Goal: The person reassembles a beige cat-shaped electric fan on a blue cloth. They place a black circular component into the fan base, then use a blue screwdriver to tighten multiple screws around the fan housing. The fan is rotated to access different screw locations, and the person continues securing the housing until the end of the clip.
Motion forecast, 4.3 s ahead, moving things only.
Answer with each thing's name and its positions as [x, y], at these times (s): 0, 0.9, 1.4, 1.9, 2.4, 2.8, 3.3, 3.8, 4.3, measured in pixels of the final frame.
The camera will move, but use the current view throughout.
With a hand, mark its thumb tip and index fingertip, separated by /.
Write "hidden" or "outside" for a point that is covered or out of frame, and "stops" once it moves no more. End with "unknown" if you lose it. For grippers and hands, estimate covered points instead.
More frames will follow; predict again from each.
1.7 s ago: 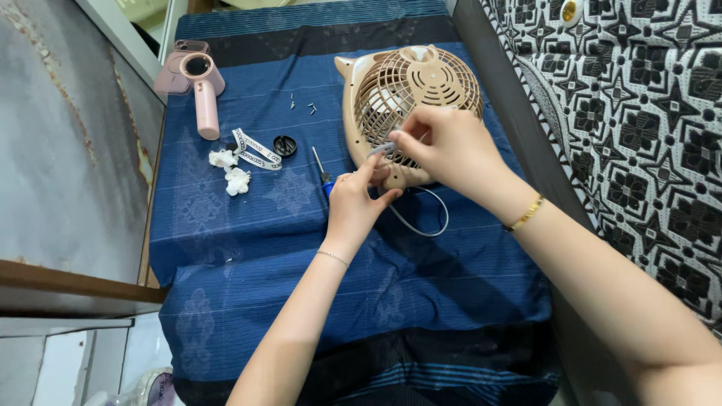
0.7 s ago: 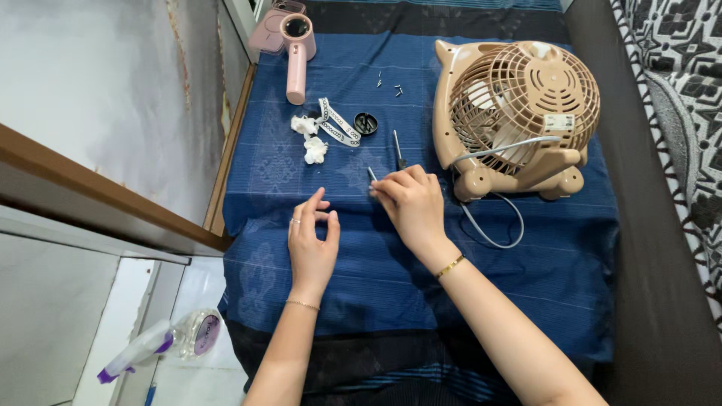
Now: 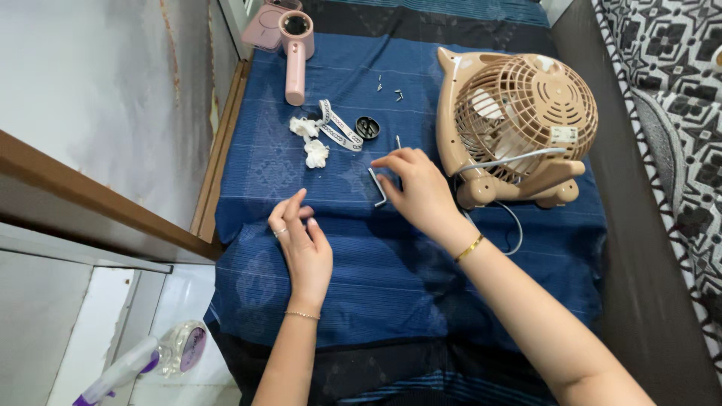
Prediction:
black circular component: [367, 127] [359, 131] [409, 178] [512, 253] [552, 260] [580, 250] [568, 250] [533, 218] [519, 212]
left hand: [311, 218]/[302, 192] [323, 213]/[323, 210] [355, 218]/[356, 208] [499, 254]/[496, 239] [531, 241]/[527, 236] [534, 194]/[530, 200] [509, 167]/[503, 180] [495, 174]/[499, 187] [493, 171]/[499, 182]
right hand: [380, 180]/[376, 168] [363, 129]/[368, 114] [413, 192]/[419, 176] [549, 260]/[548, 240] [575, 259]/[550, 240] [601, 254]/[585, 234] [588, 255]/[570, 238] [551, 217]/[529, 212] [535, 208]/[510, 204]

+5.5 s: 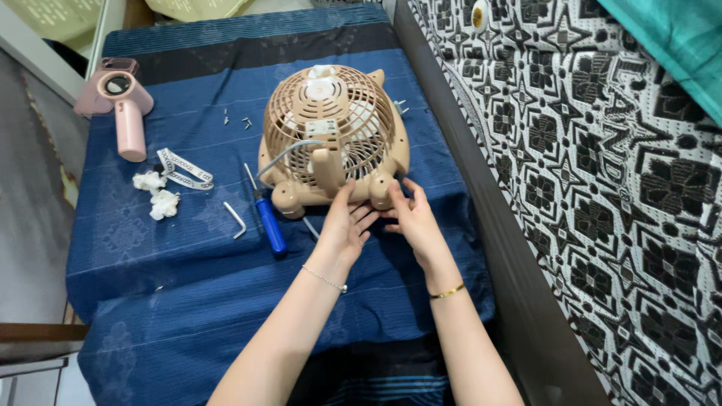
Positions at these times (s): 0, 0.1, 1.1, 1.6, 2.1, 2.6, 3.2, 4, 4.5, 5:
blue screwdriver: [267, 215] [267, 215] [267, 215] [267, 215] [267, 215] [267, 215] [267, 215] [267, 215] [267, 215] [227, 231]
small silver screw: [248, 125] [248, 125] [248, 125] [246, 133] [244, 143] [242, 154] [371, 203] [368, 208] hidden hidden
left hand: [348, 183]/[367, 194] [348, 184]/[365, 194] [240, 132]/[233, 127] [240, 127]/[235, 132] [243, 127]/[238, 122] [237, 157]/[239, 154] [366, 204]/[365, 199] [361, 206]/[363, 198] [270, 234]/[243, 223] [224, 244]/[205, 236]
right hand: [394, 185]/[402, 181] [389, 184]/[400, 180] [393, 196]/[384, 199] [390, 199]/[379, 203] [381, 202]/[370, 205] [385, 206]/[371, 207] [383, 210]/[364, 210] [379, 213]/[362, 213] [384, 214]/[368, 212] [385, 211]/[370, 210]

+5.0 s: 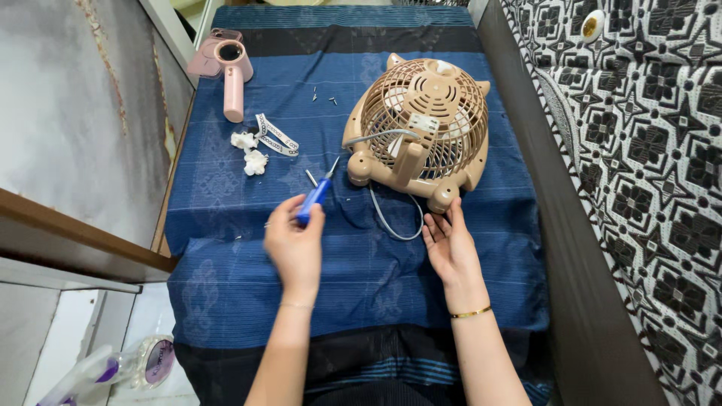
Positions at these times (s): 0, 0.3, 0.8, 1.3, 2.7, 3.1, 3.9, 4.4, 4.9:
beige cat-shaped fan: [420, 131] [420, 129] [420, 122] [424, 120] [417, 129] [416, 125] [419, 123] [425, 114] [425, 114]
blue screwdriver: [317, 195] [334, 192] [459, 156] [466, 151] [467, 149] [467, 149] [473, 156] [470, 159] [466, 140]
left hand: [317, 205]/[302, 194] [328, 185]/[304, 161] [470, 150]/[459, 121] [480, 142]/[471, 114] [420, 203]/[432, 207] [423, 190]/[434, 198] [435, 192]/[421, 201] [452, 189]/[438, 172] [469, 160]/[464, 139]
right hand: [459, 203]/[439, 202] [455, 203]/[437, 203] [452, 204]/[434, 204] [453, 204]/[434, 204] [455, 199]/[456, 205] [450, 193]/[456, 196] [495, 141]/[487, 109] [465, 139]/[484, 130] [471, 131]/[493, 121]

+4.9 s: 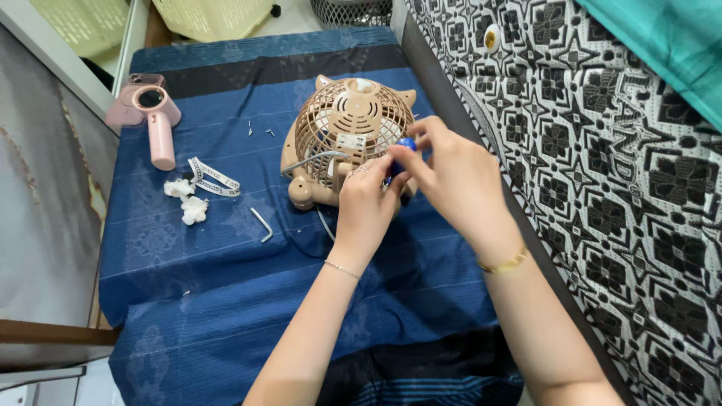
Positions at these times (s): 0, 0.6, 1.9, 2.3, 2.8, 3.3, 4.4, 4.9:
blue screwdriver: [398, 158] [407, 171] [402, 171] [404, 163] [399, 176] [398, 162] [383, 191] hidden
left hand: [404, 177]/[395, 158] [417, 180]/[405, 151] [416, 181]/[402, 147] [406, 178]/[401, 153] [413, 184]/[410, 160] [401, 179]/[395, 159] [393, 224]/[364, 202] [391, 222]/[377, 196]
right hand: [397, 152]/[416, 139] [411, 151]/[428, 143] [399, 150]/[425, 148] [395, 148]/[430, 143] [408, 158]/[425, 159] [390, 163]/[389, 135] [403, 181]/[395, 170] [401, 189]/[404, 173]

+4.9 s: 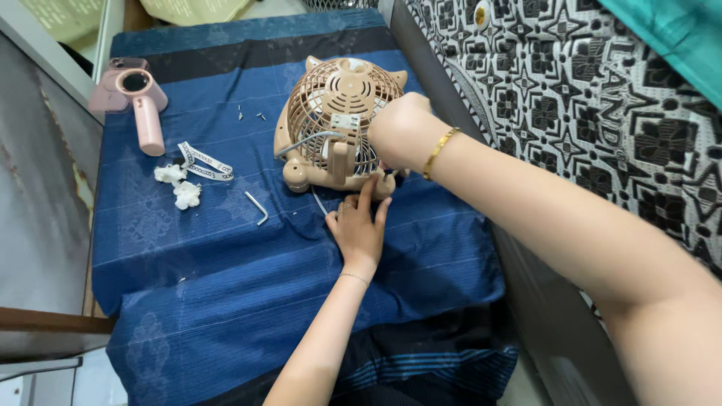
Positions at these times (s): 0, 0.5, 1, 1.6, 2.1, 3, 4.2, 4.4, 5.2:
blue screwdriver: hidden hidden hidden hidden hidden hidden [389, 153] [385, 131] [390, 147]
left hand: [388, 202]/[373, 176] [387, 202]/[374, 177] [387, 202]/[372, 181] [387, 203]/[374, 179] [386, 201]/[371, 177] [384, 200]/[370, 179] [391, 172]/[384, 151] [398, 168]/[382, 145] [401, 158]/[383, 119]
right hand: [398, 167]/[400, 152] [392, 163]/[392, 159] [386, 171]/[383, 147] [401, 165]/[400, 159] [393, 157]/[395, 147] [395, 158]/[386, 146] [393, 146]/[402, 134] [373, 131]/[401, 132] [393, 129]/[401, 122]

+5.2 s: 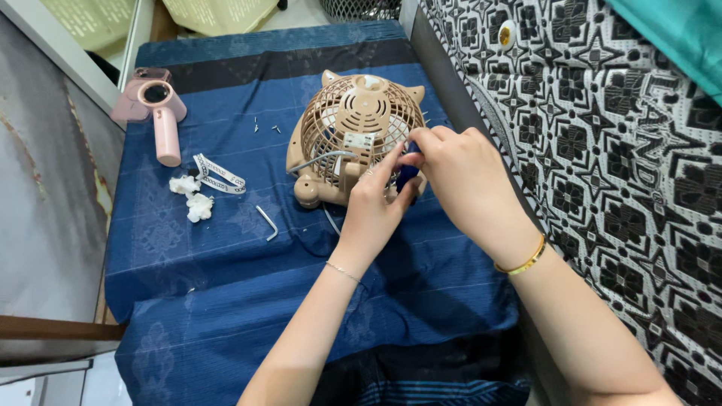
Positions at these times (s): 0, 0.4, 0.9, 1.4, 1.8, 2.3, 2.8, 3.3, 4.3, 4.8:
left hand: [417, 183]/[400, 143] [417, 180]/[396, 145] [415, 182]/[395, 144] [416, 178]/[398, 158] [417, 177]/[408, 152] [420, 177]/[404, 150] [411, 177]/[407, 153] [415, 178]/[400, 162] [418, 179]/[401, 166] [410, 180]/[402, 156]
right hand: [410, 155]/[418, 148] [397, 146]/[427, 155] [432, 167]/[412, 144] [391, 139]/[417, 151] [421, 161]/[413, 143] [407, 146]/[427, 160] [417, 164]/[406, 141] [390, 146]/[408, 153] [401, 156]/[418, 159] [403, 156]/[420, 152]

